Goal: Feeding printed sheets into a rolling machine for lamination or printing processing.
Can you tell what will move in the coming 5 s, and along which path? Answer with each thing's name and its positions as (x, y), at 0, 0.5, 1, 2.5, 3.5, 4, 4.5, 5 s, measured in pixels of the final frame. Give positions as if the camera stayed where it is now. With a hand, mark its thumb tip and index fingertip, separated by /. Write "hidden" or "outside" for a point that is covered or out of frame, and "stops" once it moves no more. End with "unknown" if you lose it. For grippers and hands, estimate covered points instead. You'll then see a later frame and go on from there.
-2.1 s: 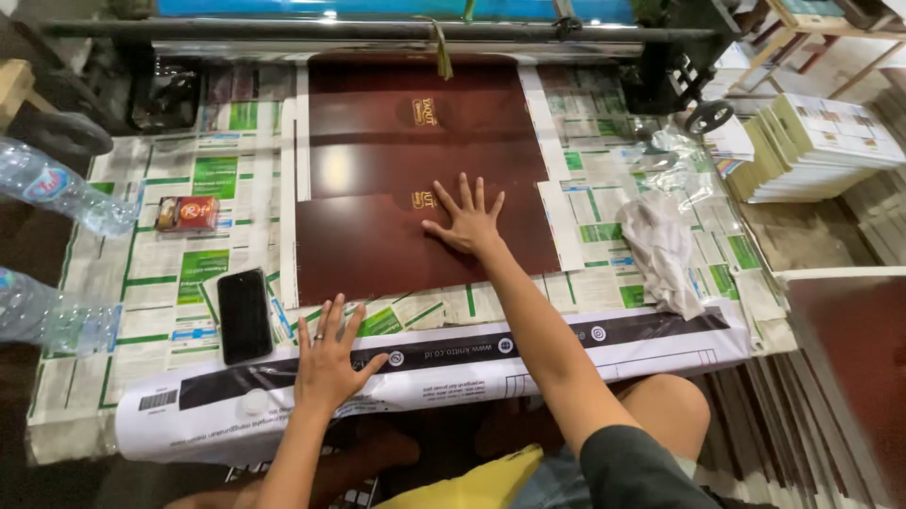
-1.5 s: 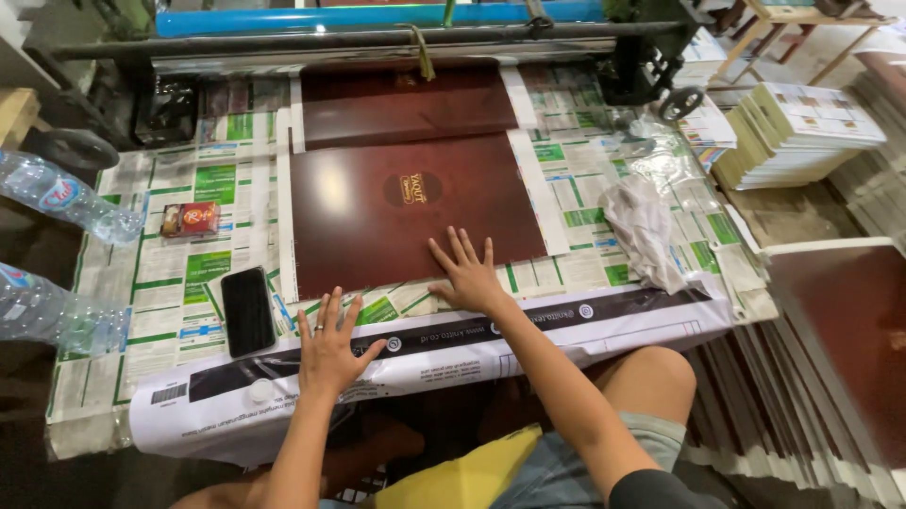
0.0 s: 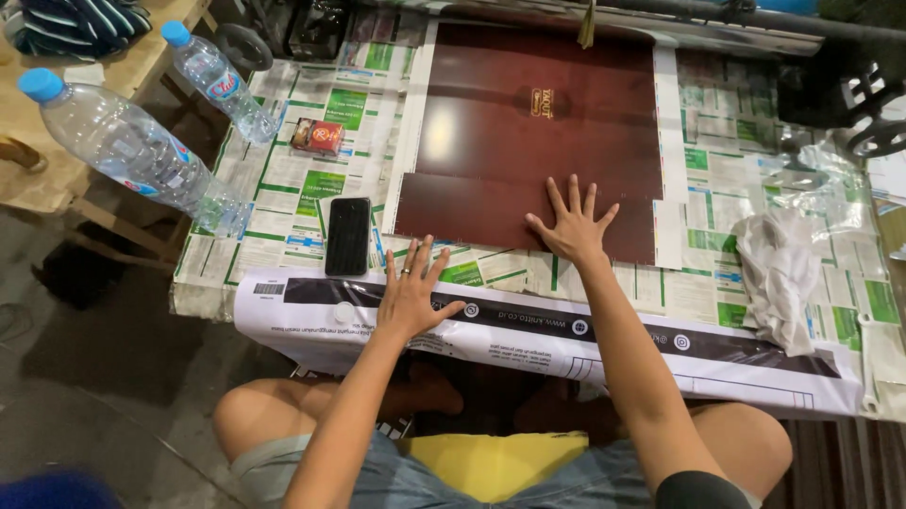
maroon printed sheet with gold logo: (541, 105) (548, 82) (548, 85) hidden hidden hidden hidden hidden
maroon printed sheet with gold logo: (517, 216) (517, 216) (517, 216) (530, 160) (544, 87) (547, 68) (547, 46) (547, 46)
maroon printed sheet with gold logo: hidden hidden hidden hidden (523, 189) (523, 189) (523, 189) (517, 157)
right hand: (527, 219)/(551, 180) (526, 196)/(551, 157) (524, 200)/(556, 157) (531, 269)/(551, 232) (531, 199)/(555, 160) (527, 178)/(556, 139) (524, 258)/(533, 212) (528, 261)/(539, 225)

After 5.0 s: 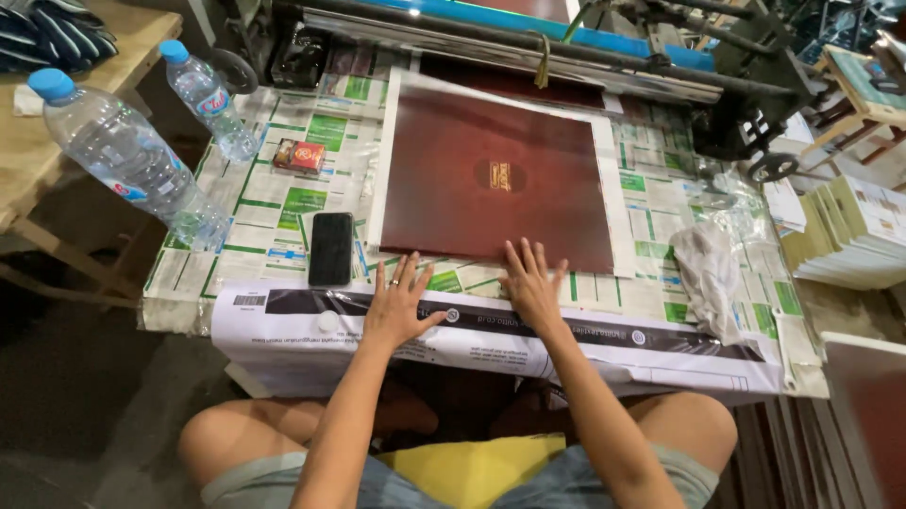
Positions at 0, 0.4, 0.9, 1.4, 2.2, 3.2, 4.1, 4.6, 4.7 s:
maroon printed sheet with gold logo: (498, 175) (503, 165) (511, 128) (520, 107) hidden hidden hidden hidden hidden
maroon printed sheet with gold logo: hidden hidden (510, 212) (510, 212) (519, 186) (506, 130) (511, 94) stops
maroon printed sheet with gold logo: hidden hidden hidden hidden hidden (507, 191) (507, 191) (500, 173) (496, 174)
right hand: (500, 276)/(508, 244) (501, 258)/(518, 224) (500, 221)/(520, 188) (480, 262)/(502, 212) (496, 282)/(504, 249) (500, 216)/(516, 184) (498, 272)/(507, 230) (517, 242)/(515, 226) (509, 259)/(511, 236)

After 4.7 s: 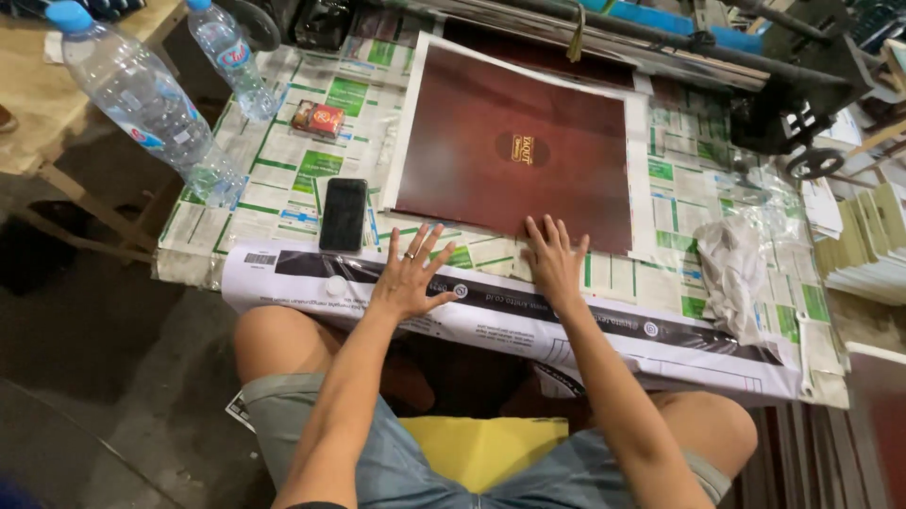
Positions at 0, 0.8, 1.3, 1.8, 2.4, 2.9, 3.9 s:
maroon printed sheet with gold logo: (520, 150) (533, 100) (538, 74) (552, 75) (552, 75) hidden hidden
maroon printed sheet with gold logo: hidden (526, 178) (526, 178) (526, 178) (546, 166) (546, 127) (543, 85)
left hand: (457, 297)/(454, 242) (460, 295)/(447, 236) (462, 295)/(447, 240) (467, 289)/(453, 237) (454, 279)/(454, 235) stops
right hand: (527, 242)/(531, 219) (520, 210)/(536, 178) (520, 185)/(541, 151) (523, 236)/(533, 200) (512, 270)/(530, 235) (508, 236)/(530, 203) (506, 187)/(533, 157)

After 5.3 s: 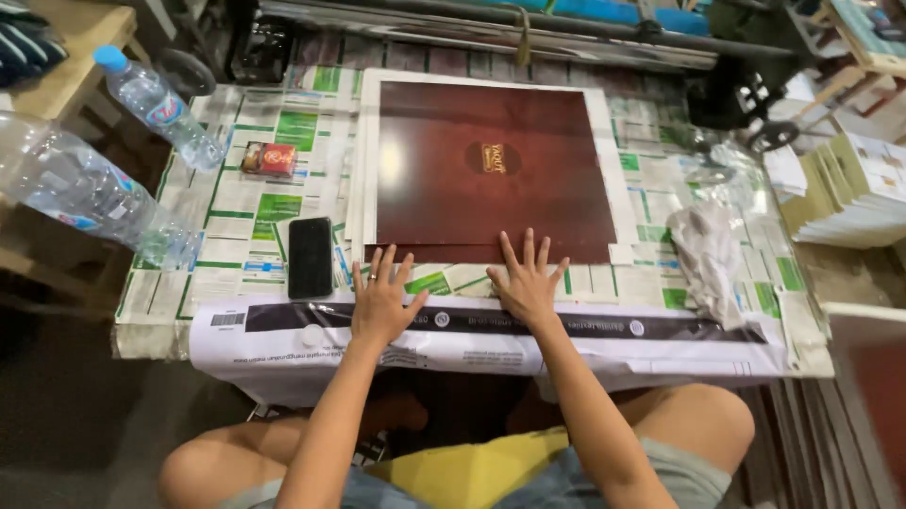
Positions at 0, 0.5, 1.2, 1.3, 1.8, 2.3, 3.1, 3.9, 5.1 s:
maroon printed sheet with gold logo: (491, 158) (493, 119) (502, 101) (500, 99) (507, 85) (507, 85) hidden hidden hidden
maroon printed sheet with gold logo: (481, 254) (481, 254) (481, 254) (481, 254) (481, 254) (497, 165) (490, 140) (490, 110) (479, 65)
maroon printed sheet with gold logo: hidden hidden hidden hidden hidden (474, 229) (474, 229) (474, 229) (496, 164)
right hand: (488, 269)/(503, 234) (484, 230)/(503, 195) (478, 209)/(500, 174) (476, 206)/(499, 171) (476, 268)/(497, 219) (512, 229)/(515, 215) (489, 242)/(508, 207) (485, 207)/(506, 172) (538, 200)/(534, 190)

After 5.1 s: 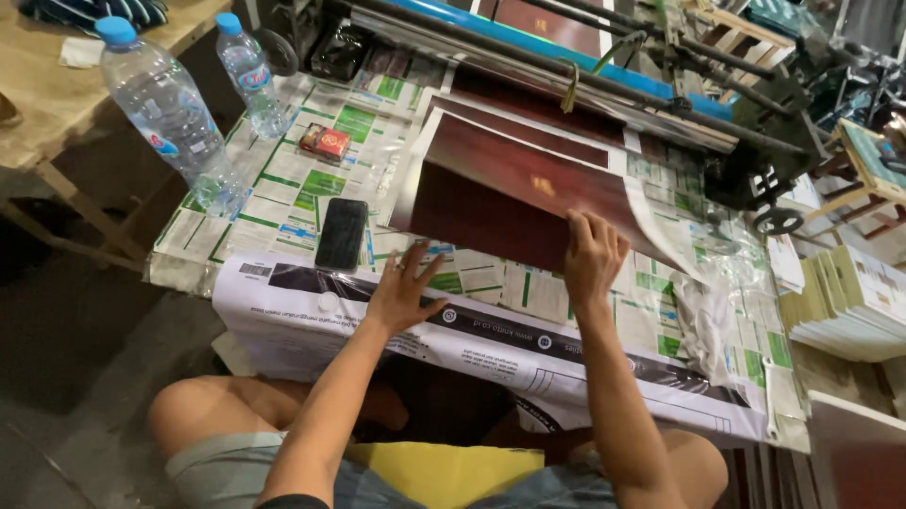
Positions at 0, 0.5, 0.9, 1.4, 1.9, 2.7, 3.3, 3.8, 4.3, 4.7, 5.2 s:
maroon printed sheet with gold logo: (538, 187) (533, 185) (535, 156) (544, 136) (552, 139) (548, 109) (548, 109) hidden hidden hidden hidden
maroon printed sheet with gold logo: hidden hidden (524, 208) (524, 208) (524, 208) (524, 208) (528, 204) (538, 192) (546, 157) (550, 148) (558, 130)
left hand: (446, 303)/(440, 259) (450, 302)/(440, 259) (452, 304)/(443, 263) (450, 305)/(444, 265) (448, 309)/(442, 268) (453, 304)/(444, 265) (459, 303)/(467, 274) (462, 309)/(460, 266) (463, 312)/(462, 271) stops
right hand: (567, 228)/(565, 219) (504, 283)/(526, 251) (511, 252)/(530, 222) (512, 227)/(531, 199) (514, 230)/(536, 199) (529, 231)/(555, 201) (534, 273)/(539, 256) (520, 293)/(534, 263) (521, 251)/(540, 223) (517, 239)/(538, 210) (515, 228)/(540, 199)

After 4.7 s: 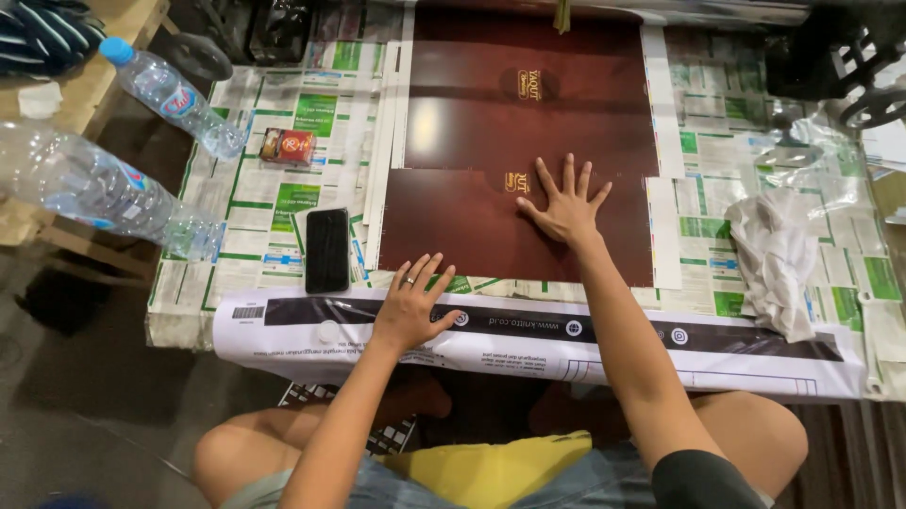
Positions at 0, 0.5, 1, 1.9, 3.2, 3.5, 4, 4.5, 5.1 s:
maroon printed sheet with gold logo: (528, 89) (536, 58) (533, 51) hidden hidden hidden hidden hidden hidden
maroon printed sheet with gold logo: (512, 221) (512, 221) (512, 221) (504, 162) (521, 63) (514, 53) (514, 53) (514, 53) hidden
left hand: (459, 313)/(451, 267) (456, 313)/(450, 268) (458, 310)/(449, 263) (464, 317)/(453, 265) (465, 316)/(448, 269) (464, 317)/(447, 267) (467, 323)/(456, 274) (466, 319)/(463, 282) (465, 318)/(467, 281)
right hand: (518, 203)/(540, 159) (512, 191)/(540, 144) (518, 276)/(520, 231) (522, 270)/(541, 230) (523, 172)/(544, 132) (508, 205)/(532, 153) (515, 269)/(520, 221) (526, 282)/(537, 218) (527, 271)/(515, 233)

